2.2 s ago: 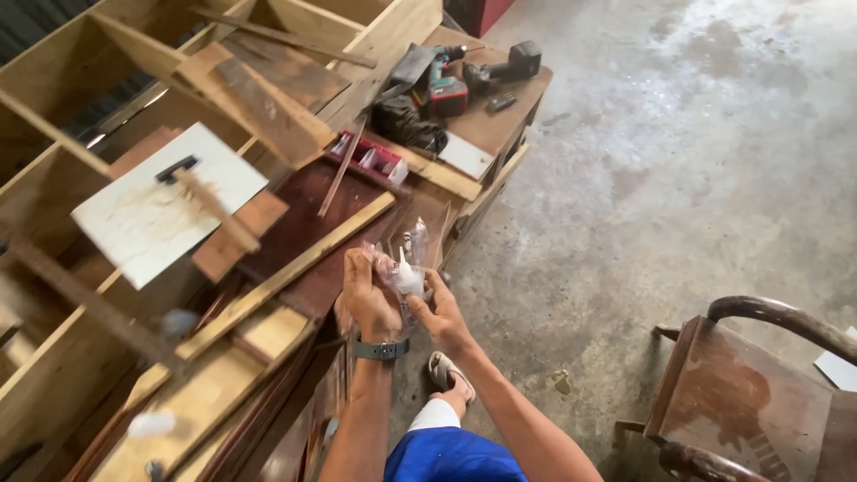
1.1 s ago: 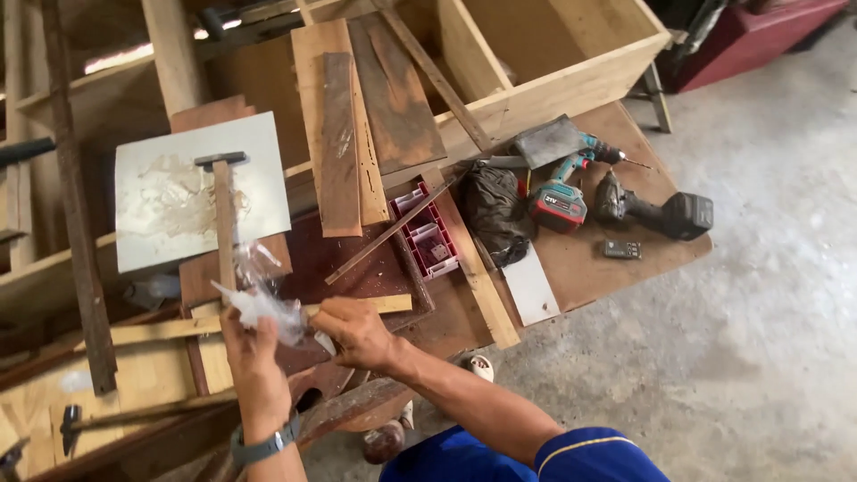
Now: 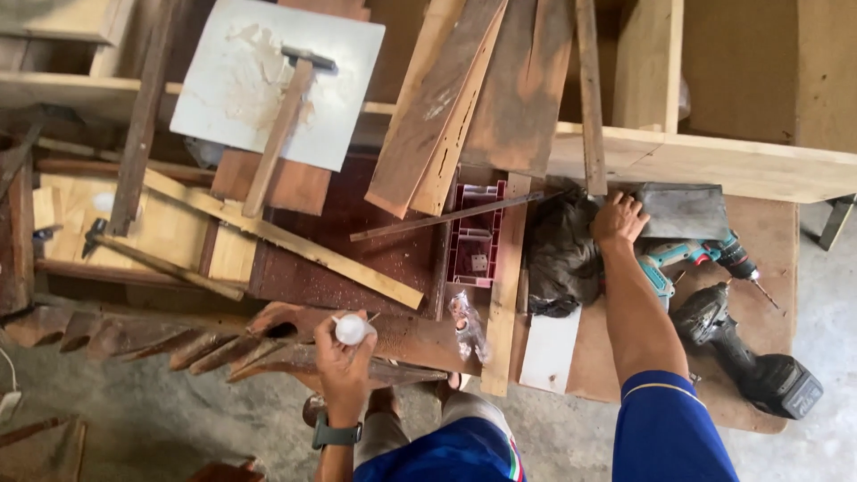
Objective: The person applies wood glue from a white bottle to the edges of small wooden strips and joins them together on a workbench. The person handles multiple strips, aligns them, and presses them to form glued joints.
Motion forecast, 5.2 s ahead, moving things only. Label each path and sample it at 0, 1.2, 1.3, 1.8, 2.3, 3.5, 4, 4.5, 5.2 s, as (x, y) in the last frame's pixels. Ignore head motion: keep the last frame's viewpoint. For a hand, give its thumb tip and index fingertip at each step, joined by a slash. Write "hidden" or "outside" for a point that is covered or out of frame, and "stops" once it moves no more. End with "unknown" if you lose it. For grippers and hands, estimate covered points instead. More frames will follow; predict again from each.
white glue bottle: (351, 329) (291, 338) (282, 339) (286, 306) (291, 326) (301, 334) (210, 362) (132, 412) outside
silver utility knife: hidden (372, 301) (337, 307) (326, 299) (336, 330) (684, 225) (523, 303) hidden hidden
left hand: (372, 336)/(349, 316) (278, 331)/(289, 310) (268, 330)/(281, 310) (296, 317)/(295, 285) (320, 341)/(308, 322) (335, 345)/(324, 335) (221, 376)/(207, 353) (163, 405)/(107, 394) outside
right hand: (598, 218)/(619, 195) (376, 325)/(375, 295) (338, 330)/(344, 302) (331, 329)/(355, 296) (332, 355)/(354, 320) (657, 231)/(678, 245) (509, 316)/(527, 325) (516, 298)/(539, 296) outside

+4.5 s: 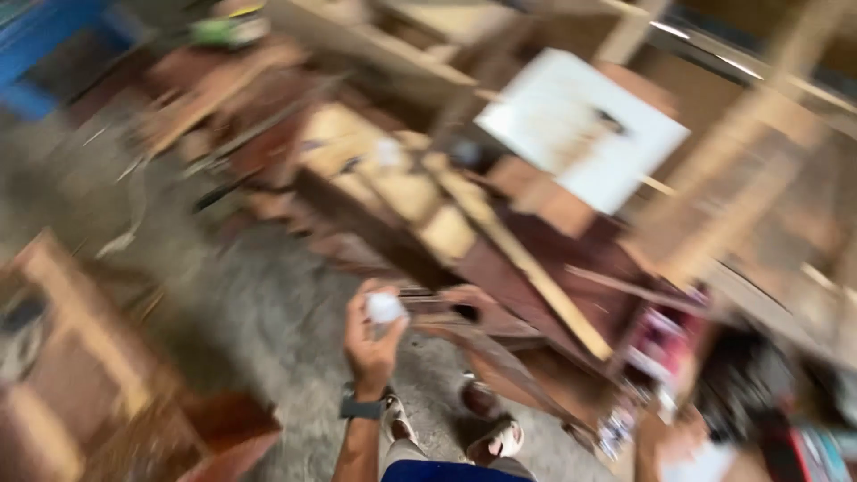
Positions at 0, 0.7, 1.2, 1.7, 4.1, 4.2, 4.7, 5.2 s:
white glue bottle: (383, 309) (172, 278) (64, 154) (73, 77) outside outside outside outside
left hand: (406, 317)/(374, 286) (177, 281)/(148, 263) (107, 275)/(114, 278) unknown
right hand: (662, 396)/(689, 405) (183, 299)/(187, 269) (50, 170)/(64, 162) (61, 81)/(74, 73) outside outside outside outside

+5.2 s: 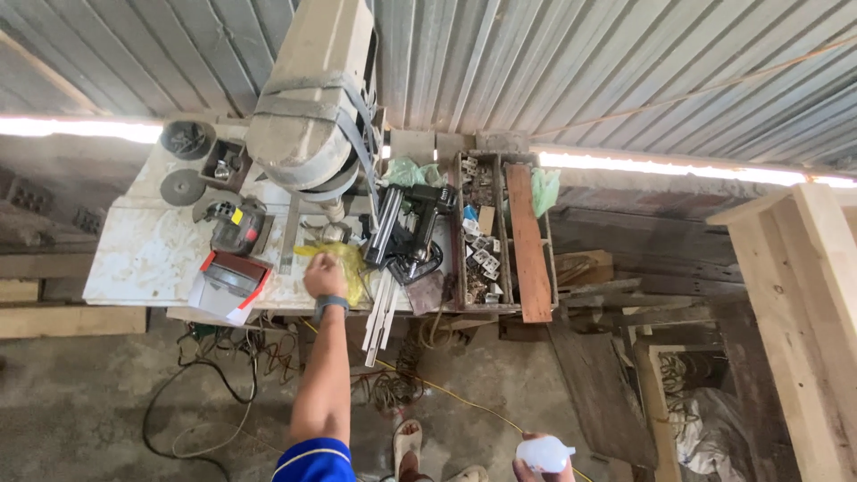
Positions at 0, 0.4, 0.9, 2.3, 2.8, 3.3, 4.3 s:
white glue bottle: (545, 454) (513, 341) (659, 473) outside outside outside outside
thin glue nozzle tip: hidden hidden (647, 450) outside outside outside hidden
left hand: (327, 252)/(337, 256) (326, 249)/(316, 242) (644, 451)/(656, 442) outside outside outside outside
right hand: (515, 457)/(527, 437) (493, 364)/(521, 336) outside/(666, 462) outside outside outside outside

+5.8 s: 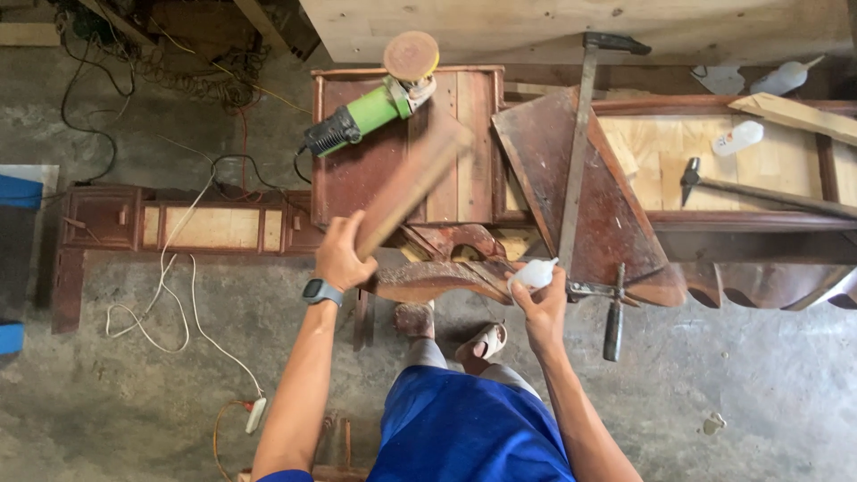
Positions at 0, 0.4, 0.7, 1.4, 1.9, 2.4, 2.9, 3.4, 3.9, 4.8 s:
white glue bottle: (534, 274) (497, 261) (499, 263) (492, 255) (525, 219) (530, 232) (473, 197) (440, 198) (441, 192) (462, 192)
thin glue nozzle tip: hidden hidden hidden hidden (381, 211) (395, 195) (400, 190) (407, 182) (405, 173) (435, 170)
reddish-brown wooden strip: (411, 187) (389, 174) (404, 163) stops
left hand: (370, 262)/(363, 214) (364, 216)/(358, 175) (397, 253)/(396, 250) (400, 254)/(402, 256) (386, 225)/(396, 227) (396, 207)/(393, 204) (394, 198)/(394, 197) (405, 182)/(413, 176) (396, 173)/(405, 174) (424, 164)/(418, 167)
right hand: (515, 284)/(536, 268) (476, 264)/(504, 248) (476, 265)/(502, 254) (475, 264)/(495, 245) (514, 241)/(524, 214) (519, 247)/(523, 225) (459, 213)/(474, 186) (429, 215)/(432, 181) (435, 211)/(434, 176) (449, 209)/(454, 167)

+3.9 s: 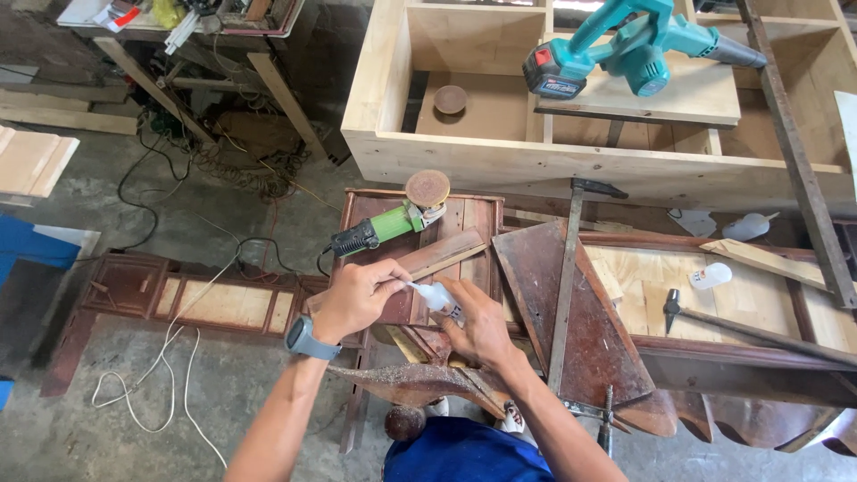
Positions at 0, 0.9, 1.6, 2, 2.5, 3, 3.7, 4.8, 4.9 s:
white glue bottle: (441, 300) (457, 306) (467, 317) (473, 318) (519, 327) (502, 323) (503, 307) (503, 298) (503, 298)
thin glue nozzle tip: (410, 284) (434, 287) (446, 301) (454, 300) (516, 296) (496, 295) (496, 282) (493, 274) (493, 275)
left hand: (402, 284)/(410, 285) (425, 282)/(421, 283) (447, 296)/(425, 306) (457, 296)/(450, 295) (461, 271)/(434, 234) (461, 270)/(441, 247) (475, 263)/(455, 238) stops
right hand: (433, 316)/(435, 285) (444, 320)/(451, 284) (457, 328)/(460, 296) (459, 336)/(459, 305) (516, 331)/(524, 308) (498, 326)/(502, 318) (501, 310)/(507, 304) (497, 299)/(505, 298) (497, 298)/(505, 298)

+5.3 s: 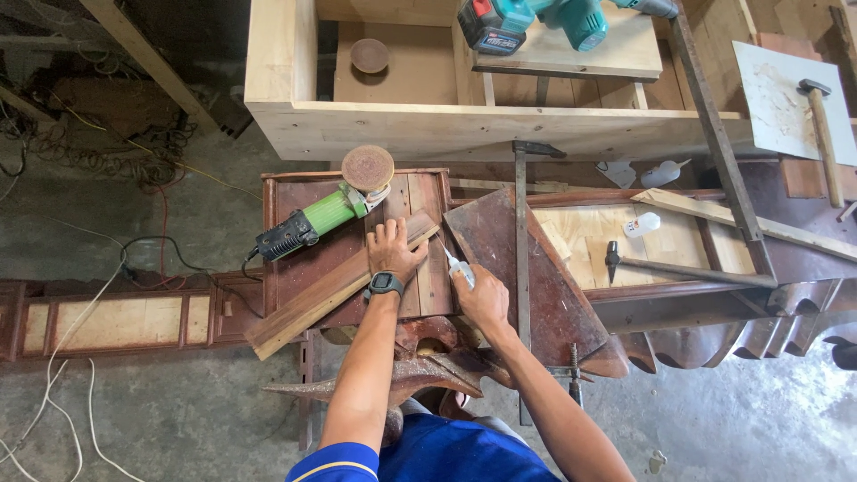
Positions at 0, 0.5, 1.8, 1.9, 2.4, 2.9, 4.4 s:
white glue bottle: (462, 272) (464, 270) (470, 257) (468, 262) (461, 262) (465, 255) (477, 249)
right hand: (456, 275)/(464, 275) (456, 272)/(467, 273) (458, 261)/(473, 255) (457, 263)/(471, 257) (449, 265)/(462, 258) (454, 255)/(465, 251) (468, 247)/(477, 246)

